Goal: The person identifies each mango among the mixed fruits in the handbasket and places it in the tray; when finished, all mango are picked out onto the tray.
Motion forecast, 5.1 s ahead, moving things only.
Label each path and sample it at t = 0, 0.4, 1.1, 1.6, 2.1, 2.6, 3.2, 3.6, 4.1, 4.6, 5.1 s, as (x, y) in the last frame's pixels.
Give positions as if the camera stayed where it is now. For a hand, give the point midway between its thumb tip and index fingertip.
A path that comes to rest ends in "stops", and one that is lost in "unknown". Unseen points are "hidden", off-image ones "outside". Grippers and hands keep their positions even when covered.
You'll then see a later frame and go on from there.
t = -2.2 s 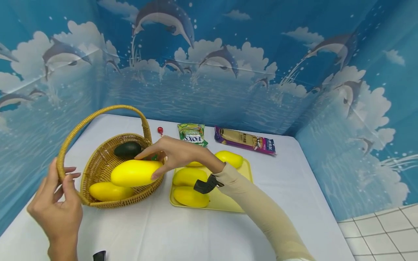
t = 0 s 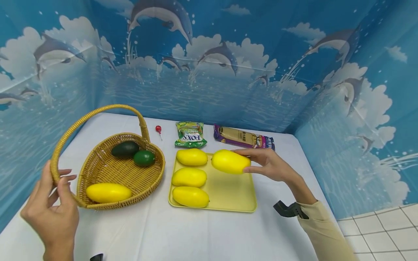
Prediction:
yellow mango: (231, 162) (228, 168) (229, 175) (229, 177) (228, 176) (231, 179) stops
right hand: (246, 162) (242, 166) (241, 173) (241, 175) (243, 176) (245, 162) (168, 164) (140, 164) (127, 173) (121, 187) (122, 190)

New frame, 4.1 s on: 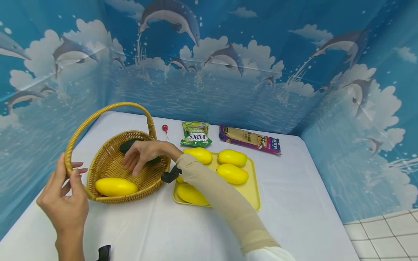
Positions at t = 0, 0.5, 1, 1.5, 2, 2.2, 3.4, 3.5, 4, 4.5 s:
yellow mango with greenish tip: (116, 187) (116, 187) (116, 187) (119, 179) (125, 174) (129, 172) (187, 160) (193, 159) (221, 167) (232, 181)
right hand: (134, 169) (128, 182) (129, 186) (130, 175) (137, 169) (140, 168) (202, 159) (209, 159) (235, 169) (246, 183)

